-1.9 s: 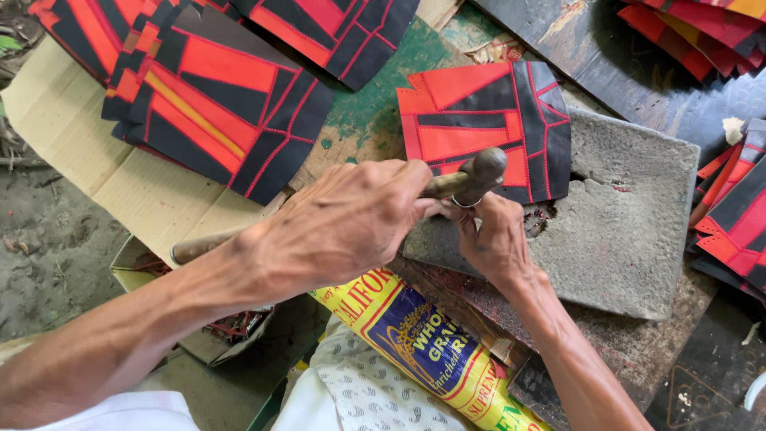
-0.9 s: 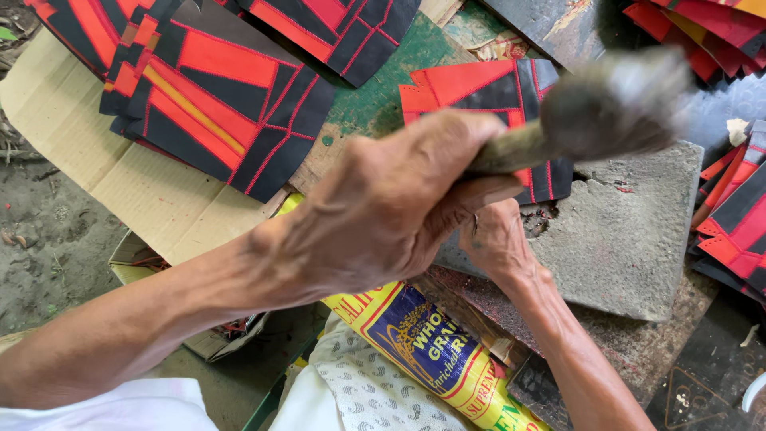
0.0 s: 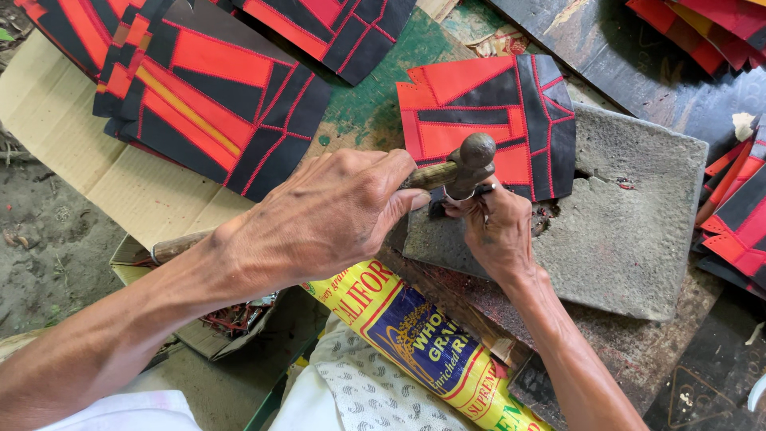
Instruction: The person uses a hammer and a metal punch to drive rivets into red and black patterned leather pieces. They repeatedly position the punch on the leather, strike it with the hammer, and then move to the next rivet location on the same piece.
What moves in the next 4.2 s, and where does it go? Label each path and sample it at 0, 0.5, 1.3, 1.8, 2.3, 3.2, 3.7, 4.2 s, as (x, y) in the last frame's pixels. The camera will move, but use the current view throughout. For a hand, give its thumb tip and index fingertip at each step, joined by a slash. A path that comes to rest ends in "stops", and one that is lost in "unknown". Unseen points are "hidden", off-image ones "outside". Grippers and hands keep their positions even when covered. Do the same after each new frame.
ball-peen hammer with wooden handle: (413, 181) (429, 190) (408, 180) (419, 194) (385, 140) (408, 65) (378, 166) (345, 115)
thin dark metal punch: (481, 189) (480, 190) (477, 191) (441, 236) (399, 290) (542, 278) (539, 233) (514, 266)
red and black leather piece: (486, 125) (486, 125) (486, 125) (486, 125) (483, 140) (463, 143) (466, 140) (456, 143)
left hand: (425, 203)/(400, 189) (449, 202)/(427, 184) (419, 203)/(395, 186) (436, 212)/(416, 197) (420, 147)/(388, 135) (413, 82)/(411, 52) (415, 173)/(389, 164) (374, 109)/(358, 104)
right hand: (463, 191)/(459, 185) (450, 197)/(448, 186) (458, 189)/(455, 182) (455, 198)/(454, 189) (419, 249)/(392, 247) (539, 278)/(531, 269) (539, 229)/(533, 226) (511, 254)/(501, 251)

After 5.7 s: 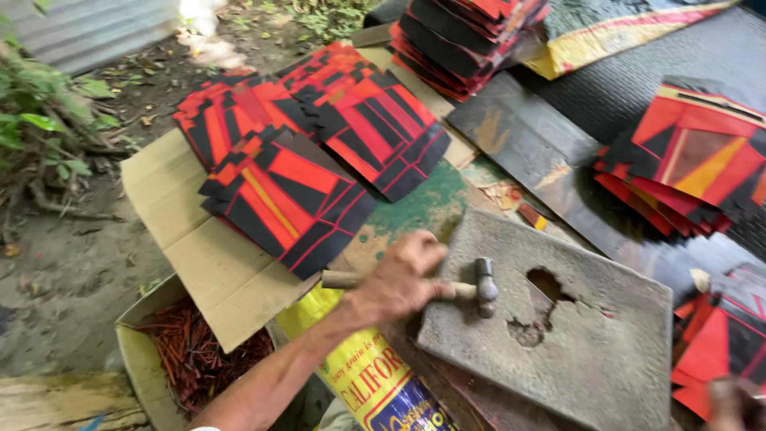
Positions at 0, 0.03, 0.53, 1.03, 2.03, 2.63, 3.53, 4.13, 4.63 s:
ball-peen hammer with wooden handle: (437, 289) (438, 288) (438, 288) (438, 288) (362, 260) (396, 257) (390, 235) (387, 254) (448, 278)
thin dark metal punch: hidden hidden (581, 389) (494, 363) (524, 314) (548, 342) (479, 313) (472, 316) (467, 316)
red and black leather piece: (726, 353) (738, 375) stops
red and black leather piece with yellow stripe: (293, 200) (293, 200) (302, 208) (500, 248) (470, 291) (470, 268) (466, 243) stops
left hand: (440, 279)/(431, 249) (435, 265)/(424, 234) (298, 174)/(273, 137) (429, 264)/(413, 252) (393, 268)/(380, 258) (430, 273)/(408, 260) (417, 240)/(395, 245) (405, 269)/(391, 260) (463, 310)/(453, 282)
right hand: (682, 342)/(704, 347) (682, 342)/(704, 347) (564, 366)/(575, 363) (515, 360)/(490, 327) (495, 317)/(520, 301) (523, 344)/(536, 337) (473, 313)/(474, 314) (466, 317)/(468, 314) (457, 323)/(456, 309)

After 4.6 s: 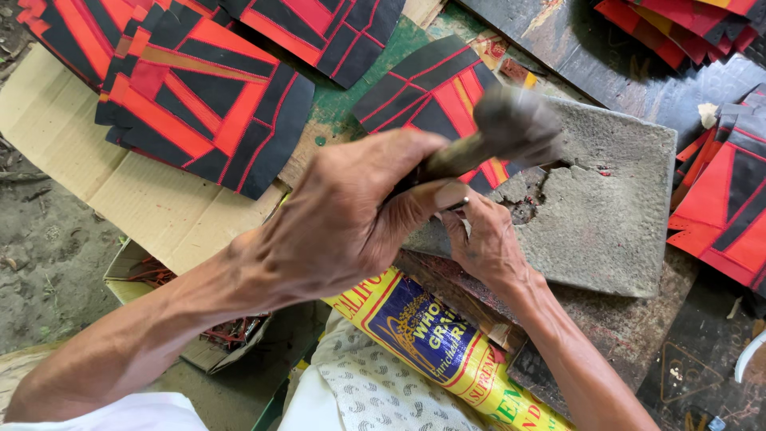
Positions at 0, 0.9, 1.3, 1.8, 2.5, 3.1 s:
ball-peen hammer with wooden handle: (429, 168) (400, 184) (460, 159) (406, 179) (417, 175) (427, 181)
thin dark metal punch: (456, 205) (463, 196) (465, 194) (467, 191) (457, 201) (460, 201)
left hand: (449, 201)/(434, 171) (407, 206)/(390, 193) (487, 185)/(475, 158) (416, 199)/(389, 187) (431, 198)/(403, 185) (434, 203)/(407, 191)
right hand: (447, 213)/(444, 200) (455, 196)/(455, 194) (450, 209)/(448, 200) (460, 191)/(463, 188) (452, 197)/(452, 192) (452, 189)/(453, 176)

